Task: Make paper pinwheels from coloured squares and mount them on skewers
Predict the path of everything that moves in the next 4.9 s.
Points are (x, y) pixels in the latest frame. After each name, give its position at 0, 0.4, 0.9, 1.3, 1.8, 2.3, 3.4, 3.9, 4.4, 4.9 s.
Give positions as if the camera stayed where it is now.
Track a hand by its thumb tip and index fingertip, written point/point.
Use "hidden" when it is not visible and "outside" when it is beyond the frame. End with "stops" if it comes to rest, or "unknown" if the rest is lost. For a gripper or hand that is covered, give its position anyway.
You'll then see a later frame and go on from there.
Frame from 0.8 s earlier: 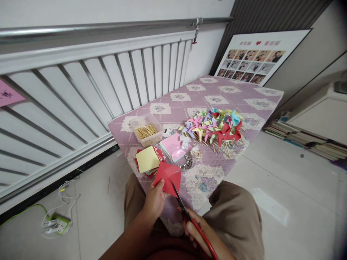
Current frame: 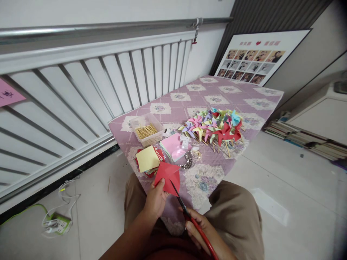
red paper square: (168, 178) (167, 178) (168, 177) (167, 177) (167, 178) (167, 178) (167, 178) (167, 178) (163, 176) (176, 196)
red-handled scissors: (188, 215) (188, 215) (188, 215) (188, 215) (188, 216) (188, 215) (188, 215) (188, 216) (190, 219) (205, 204)
left hand: (165, 178)/(166, 175) (165, 179)/(166, 175) (165, 178)/(166, 174) (165, 178)/(166, 175) (165, 178)/(166, 175) (165, 178)/(165, 175) (165, 179)/(165, 175) (164, 179)/(164, 174) (160, 176)/(159, 172) (171, 190)/(173, 189)

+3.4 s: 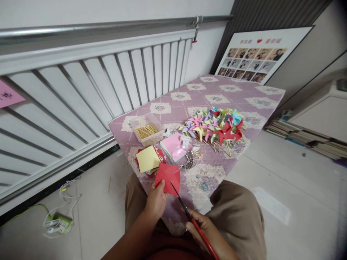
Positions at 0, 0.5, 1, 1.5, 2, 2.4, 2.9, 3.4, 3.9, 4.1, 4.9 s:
red paper square: (168, 178) (168, 179) (163, 176) (177, 197) (179, 206) (185, 195) (181, 189) (166, 173) (168, 176) stops
red-handled scissors: (189, 216) (189, 216) (191, 220) (207, 204) (196, 206) (204, 201) (202, 202) (189, 217) stops
left hand: (166, 179)/(166, 175) (165, 179)/(165, 175) (160, 177)/(160, 173) (172, 190)/(174, 189) (176, 193)/(181, 194) (175, 202)/(180, 199) (179, 190)/(179, 185) (165, 175)/(162, 171) (166, 177)/(166, 174) (168, 179)/(169, 177) (169, 179)/(168, 178)
right hand: (184, 222)/(176, 216) (183, 222)/(176, 216) (193, 229)/(181, 213) (202, 207)/(197, 193) (186, 204)/(185, 195) (191, 196)/(193, 190) (191, 196)/(193, 188) (190, 225)/(181, 211) (188, 224)/(180, 209) (187, 222)/(179, 210) (187, 224)/(179, 216)

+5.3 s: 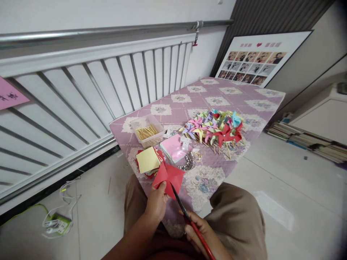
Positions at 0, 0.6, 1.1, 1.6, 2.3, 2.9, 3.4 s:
red paper square: (168, 178) (164, 176) (172, 195) (180, 204) (183, 197) (165, 178) (168, 181)
red-handled scissors: (188, 219) (186, 221) (205, 205) (202, 207) (206, 207) (189, 220) (188, 218)
left hand: (167, 181)/(166, 180) (162, 177)/(160, 179) (168, 189)/(165, 192) (174, 194)/(181, 196) (183, 195)/(184, 193) (165, 179)/(164, 173) (167, 182)/(166, 175)
right hand: (185, 225)/(177, 216) (187, 232)/(180, 212) (200, 206)/(195, 194) (189, 206)/(190, 193) (195, 202)/(197, 193) (190, 230)/(181, 213) (187, 228)/(179, 214)

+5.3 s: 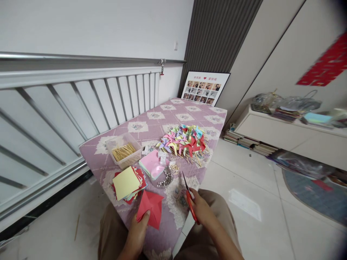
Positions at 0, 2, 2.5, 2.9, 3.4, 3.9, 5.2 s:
red paper square: (151, 208) (150, 207) (150, 207) (147, 204) (144, 203) (146, 206) (152, 204)
red-handled scissors: (189, 195) (177, 193) stops
left hand: (150, 211)/(150, 212) (151, 207)/(150, 207) (150, 207)/(151, 207) (147, 204)/(147, 201) (143, 205)/(141, 197) (146, 207)/(147, 197) (154, 206)/(153, 205)

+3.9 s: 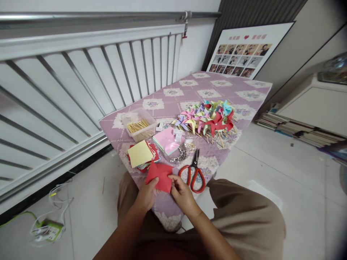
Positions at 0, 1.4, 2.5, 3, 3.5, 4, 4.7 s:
red paper square: (160, 177) (166, 176) (167, 177) (166, 177) (165, 179) (172, 190) (174, 191)
left hand: (159, 177)/(161, 169) (168, 178)/(167, 177) (168, 180)/(168, 177) (168, 179)/(168, 178) (165, 181)/(163, 179) (169, 194)/(174, 188) (169, 194)/(165, 195)
right hand: (171, 185)/(167, 177) (173, 182)/(173, 187) (173, 180)/(174, 186) (173, 180)/(173, 186) (188, 183)/(187, 178) (188, 201)/(182, 197) (181, 193)/(185, 203)

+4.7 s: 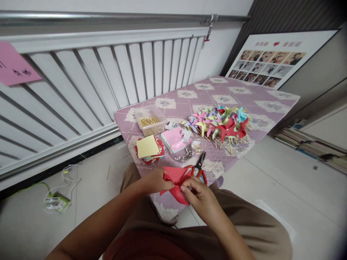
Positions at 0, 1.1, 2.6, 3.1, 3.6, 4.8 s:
red paper square: (176, 183) (178, 181) (182, 176) (182, 174) (180, 174) (173, 184)
left hand: (171, 185)/(167, 186) (174, 186)/(173, 186) (179, 187)/(177, 185) (187, 177)/(186, 174) (184, 177)/(181, 175) (170, 183)/(173, 184)
right hand: (183, 185)/(185, 195) (181, 182)/(185, 189) (187, 174)/(198, 165) (186, 174)/(199, 166) (183, 175)/(196, 167) (187, 192)/(181, 188)

